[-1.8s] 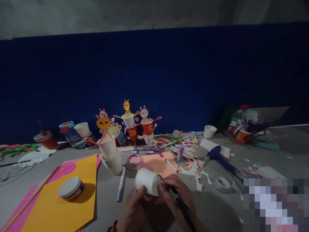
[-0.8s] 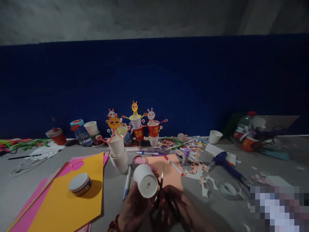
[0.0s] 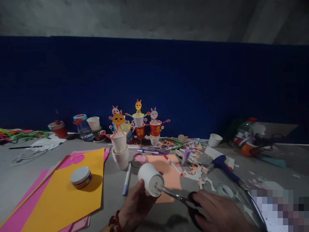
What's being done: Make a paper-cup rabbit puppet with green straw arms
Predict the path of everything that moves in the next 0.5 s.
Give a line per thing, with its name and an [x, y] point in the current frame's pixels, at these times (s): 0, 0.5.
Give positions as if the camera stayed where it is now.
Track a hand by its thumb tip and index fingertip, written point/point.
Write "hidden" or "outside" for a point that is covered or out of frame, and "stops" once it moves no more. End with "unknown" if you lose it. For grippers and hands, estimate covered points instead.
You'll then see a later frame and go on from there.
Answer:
right hand: [199, 208]/[192, 202] [196, 202]/[195, 203]

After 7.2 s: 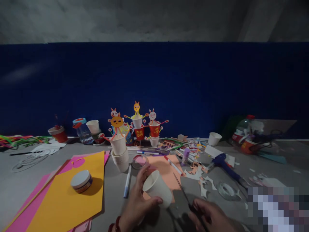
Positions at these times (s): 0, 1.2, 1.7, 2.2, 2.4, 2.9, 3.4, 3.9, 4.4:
white paper cup: [158, 189] [153, 192] [160, 198] [160, 197] [160, 195] [159, 185] [159, 192] [154, 188] [154, 185]
black-handled scissors: [190, 205] [166, 188] [173, 188] [182, 188] [179, 191] [180, 196] [181, 193] [180, 190] [174, 195]
left hand: [161, 198]/[148, 165] [143, 191]/[150, 166] [153, 197]/[157, 171] [161, 199]/[159, 184] [158, 190]/[158, 185] [157, 185]/[158, 188] [156, 185]/[158, 187] [154, 186]/[158, 192] [151, 182]/[153, 190]
right hand: [186, 213]/[199, 221] [169, 193]/[163, 192] unknown

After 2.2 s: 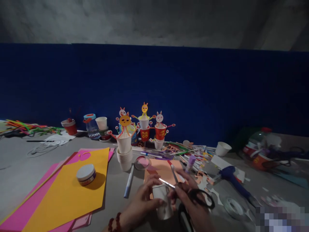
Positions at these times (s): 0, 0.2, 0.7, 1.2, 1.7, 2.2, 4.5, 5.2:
white paper cup: [162, 201] [162, 200] [162, 189] [161, 196] [157, 191] [157, 188] [159, 179] [162, 182]
black-handled scissors: [186, 196] [183, 198] [183, 204] [184, 201] [183, 198] [177, 201] hidden [184, 202]
left hand: [163, 203]/[162, 187] [160, 193]/[161, 189] [160, 188]/[160, 192] [159, 188]/[161, 190] [157, 189]/[160, 195] [154, 185]/[155, 193] [161, 180]/[165, 183] [159, 181]/[167, 182]
right hand: [177, 183]/[175, 175] [174, 189]/[170, 188] [171, 194]/[170, 200] [172, 193]/[171, 199] [172, 192]/[169, 199] [168, 196]/[165, 202] unknown

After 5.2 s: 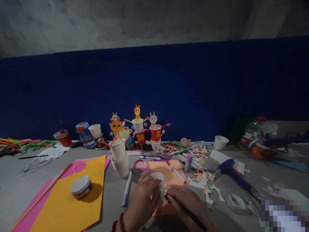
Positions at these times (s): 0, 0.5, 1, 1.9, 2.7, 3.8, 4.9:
white paper cup: [159, 187] [159, 178] [160, 188] [161, 187] [165, 174] [166, 171] [160, 179]
black-handled scissors: [182, 206] [183, 194] [183, 206] [186, 201] [187, 196] [189, 204] [187, 196]
left hand: [157, 187]/[164, 186] [159, 187]/[167, 182] [159, 188]/[166, 186] [159, 187]/[165, 184] [165, 187]/[166, 191] [159, 180]/[155, 167] [159, 182]/[151, 168]
right hand: [171, 203]/[164, 200] [174, 185]/[171, 194] [171, 197]/[167, 200] [173, 192]/[171, 204] [176, 187]/[173, 200] [173, 193]/[169, 200] [177, 186]/[173, 198]

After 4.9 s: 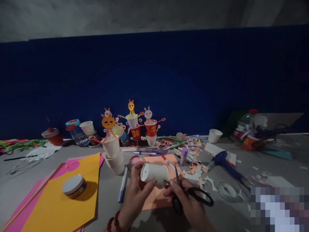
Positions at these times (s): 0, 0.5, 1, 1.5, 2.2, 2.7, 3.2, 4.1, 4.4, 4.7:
white paper cup: [154, 175] [156, 177] [155, 181] [155, 181] [157, 185] [156, 188] [156, 190] [155, 185] [155, 182] [157, 185]
black-handled scissors: [182, 190] [186, 194] [180, 202] [180, 190] [185, 195] [183, 200] [181, 206] [191, 194] stops
left hand: [154, 178]/[146, 165] [156, 182]/[153, 169] [156, 180]/[156, 174] [157, 185]/[157, 173] [157, 181]/[155, 177] [159, 186]/[159, 172] [158, 189]/[162, 184] [156, 183]/[157, 168] [162, 188]/[154, 164] [152, 177]/[153, 165]
right hand: [172, 181]/[168, 192] [172, 183]/[170, 192] [170, 190]/[164, 196] [170, 182]/[168, 194] [171, 184]/[170, 196] [172, 190]/[165, 190] [167, 194]/[161, 195] [179, 183]/[173, 189] [178, 187]/[171, 185] [180, 184]/[173, 182]

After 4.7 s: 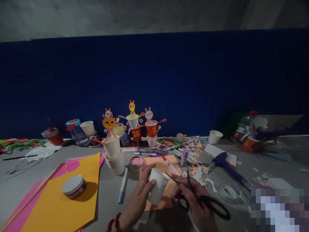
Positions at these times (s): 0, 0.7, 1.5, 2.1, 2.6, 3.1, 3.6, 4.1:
white paper cup: [157, 186] [158, 187] [160, 184] [165, 183] [159, 176] [157, 178] [157, 179] [153, 175]
black-handled scissors: [193, 195] [191, 193] [191, 196] [191, 190] [183, 205] [183, 203] [183, 203] [181, 206]
left hand: [152, 178]/[154, 165] [163, 190]/[155, 171] [162, 193]/[153, 171] [161, 194]/[164, 194] [154, 181]/[154, 183] [155, 181]/[155, 183] stops
right hand: [181, 185]/[174, 183] [180, 182]/[172, 176] [179, 188]/[172, 183] [181, 179]/[176, 180] [172, 196]/[167, 196] [171, 193]/[166, 197] [170, 194]/[165, 197] [168, 193]/[162, 196]

